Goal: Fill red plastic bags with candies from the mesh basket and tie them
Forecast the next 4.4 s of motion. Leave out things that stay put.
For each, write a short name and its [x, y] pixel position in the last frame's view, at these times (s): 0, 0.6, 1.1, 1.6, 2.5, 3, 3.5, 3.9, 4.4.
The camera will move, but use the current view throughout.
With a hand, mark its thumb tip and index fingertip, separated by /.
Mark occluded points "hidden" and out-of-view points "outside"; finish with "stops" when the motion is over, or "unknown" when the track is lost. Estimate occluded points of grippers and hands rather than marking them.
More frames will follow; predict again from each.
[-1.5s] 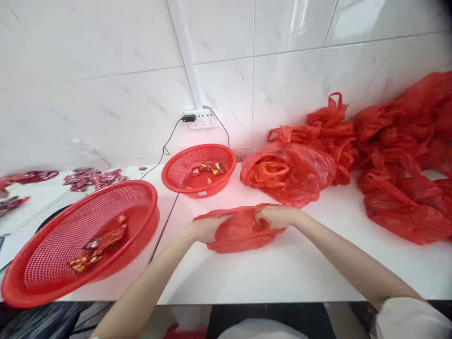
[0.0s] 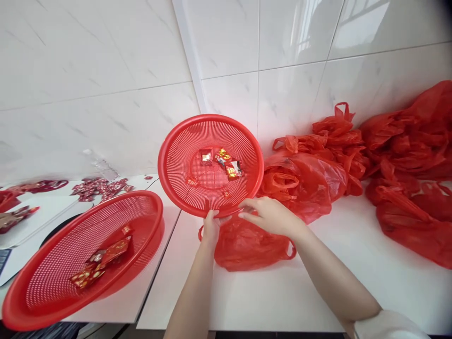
red mesh basket: [210, 166] [244, 164] [219, 164] [213, 161] [215, 161] [231, 160] [218, 161] [237, 160] [228, 159]
dark red candy packet: hidden hidden [219, 194] [219, 194] [219, 194] [219, 194] [219, 194] [230, 200] [244, 200]
left hand: [219, 210]/[224, 206] [241, 219]/[244, 211] [224, 212]/[227, 208] [224, 211]/[228, 208] [226, 212]/[230, 209] [234, 215]/[235, 211] [228, 212]/[231, 207] [236, 217]/[237, 211] [231, 214]/[232, 212]
right hand: [242, 213]/[239, 210] [245, 203]/[244, 187] [251, 184]/[248, 195] [243, 208]/[240, 215] [243, 211]/[233, 211] [238, 212]/[232, 198] [245, 213]/[237, 209] [237, 208]/[229, 196] [244, 200]/[240, 195]

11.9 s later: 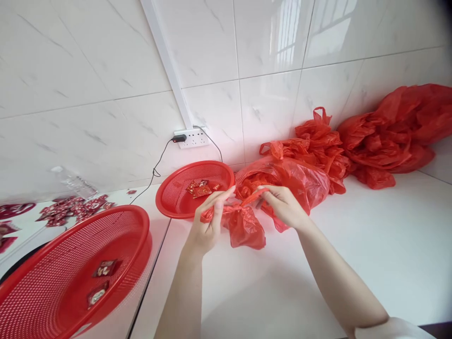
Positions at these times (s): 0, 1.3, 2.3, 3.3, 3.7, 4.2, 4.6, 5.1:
red plastic bag: [244, 224] [298, 260] hidden hidden hidden hidden hidden hidden
red plastic bag: hidden hidden [244, 193] [208, 217] [233, 226] [243, 254] [230, 251] [236, 264]
left hand: [222, 203]/[235, 190] [217, 223]/[221, 210] [243, 221]/[236, 195] [185, 186]/[185, 185] [220, 201]/[216, 212] [218, 214]/[222, 220] [196, 256]/[189, 237] [229, 265]/[229, 247]
right hand: [258, 190]/[252, 203] [328, 251]/[311, 254] [261, 188]/[254, 187] [271, 198]/[269, 184] [270, 207]/[261, 207] [248, 228]/[238, 226] [254, 241]/[252, 234] [269, 247]/[266, 251]

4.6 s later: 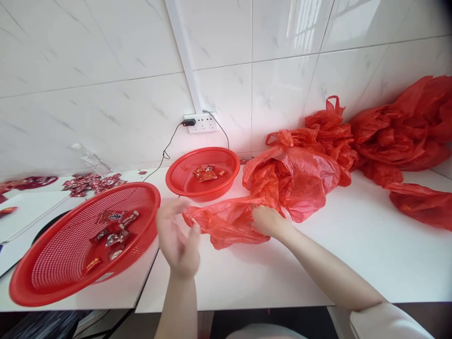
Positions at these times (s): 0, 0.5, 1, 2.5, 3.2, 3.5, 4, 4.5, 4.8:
red mesh basket: [203, 173] [203, 173] [203, 173] [223, 154] [211, 154] [209, 153] [226, 157] [218, 153] [219, 153]
red plastic bag: [232, 222] [237, 232] [232, 230] [242, 227] stops
large red and gold candy packet: [207, 175] [207, 175] [207, 175] [207, 175] [240, 195] [256, 234] stops
left hand: [203, 219]/[198, 203] [229, 238]/[230, 225] [221, 241]/[228, 221] [226, 207]/[227, 201] [221, 204]/[223, 198] [221, 204]/[224, 196] [228, 208]/[229, 203] [225, 206]/[228, 198] [223, 205]/[226, 198]
right hand: [253, 220]/[252, 214] [267, 227]/[264, 230] [247, 236]/[238, 210] [234, 195]/[227, 183] [240, 195]/[239, 200] [235, 193]/[233, 192] [232, 203]/[221, 200] [233, 196]/[232, 183] [236, 199]/[229, 194]

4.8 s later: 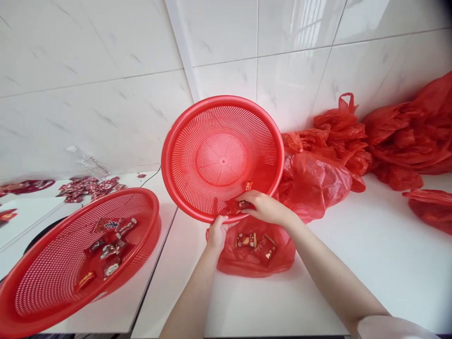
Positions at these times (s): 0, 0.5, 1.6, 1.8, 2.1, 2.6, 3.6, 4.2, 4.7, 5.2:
red mesh basket: [79, 261] [79, 261] [79, 261] [79, 261] [79, 261] [79, 261] [119, 230] [172, 202] [212, 181] [208, 182]
red mesh basket: [222, 159] [218, 160] [219, 160] [236, 162] [206, 160] [208, 163] [201, 154] [92, 286] [51, 297] [82, 266]
small red candy packet: [248, 186] [248, 186] [239, 191] hidden hidden hidden hidden hidden hidden hidden
left hand: [228, 215]/[230, 207] [229, 215]/[233, 207] [228, 216]/[231, 210] [230, 217]/[231, 211] [218, 211]/[222, 207] [219, 210]/[223, 206] [187, 210]/[184, 211] unknown
right hand: [242, 209]/[234, 203] [245, 202]/[242, 200] [241, 200]/[244, 199] [241, 211]/[239, 198] [248, 203]/[241, 207] [246, 196]/[250, 207] [257, 192]/[251, 190] [227, 251]/[224, 248] [143, 272]/[147, 277] [142, 266]/[140, 264]

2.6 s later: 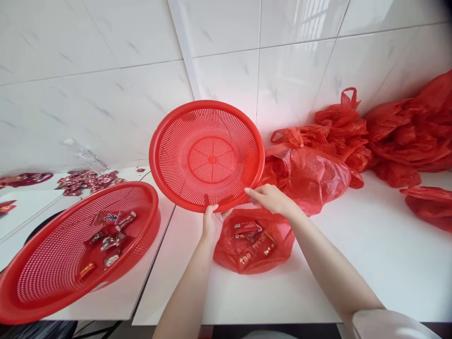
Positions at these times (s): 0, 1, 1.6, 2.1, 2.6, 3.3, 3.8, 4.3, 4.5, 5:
red mesh basket: [79, 252] [116, 222] [173, 193] [210, 174] [207, 175] [212, 173] stops
red mesh basket: [207, 156] [200, 145] [87, 273] [51, 283] [82, 256] [78, 245] stops
red plastic bag: [253, 242] [253, 242] [253, 242] [253, 242] [253, 242] [246, 244] [258, 244] [257, 226] [264, 232] [271, 225]
small red candy packet: hidden hidden hidden hidden hidden hidden [274, 277] [274, 277] [274, 277] [268, 269]
left hand: [218, 203]/[222, 199] [186, 203]/[183, 204] unknown
right hand: [245, 189]/[249, 200] [256, 185]/[250, 183] [225, 241]/[223, 239] [142, 261]/[147, 266] [142, 256]/[140, 254] [266, 230]/[260, 205] [316, 180]/[309, 169] [292, 190]/[288, 172] [304, 220]/[305, 200] [277, 276]/[258, 273]

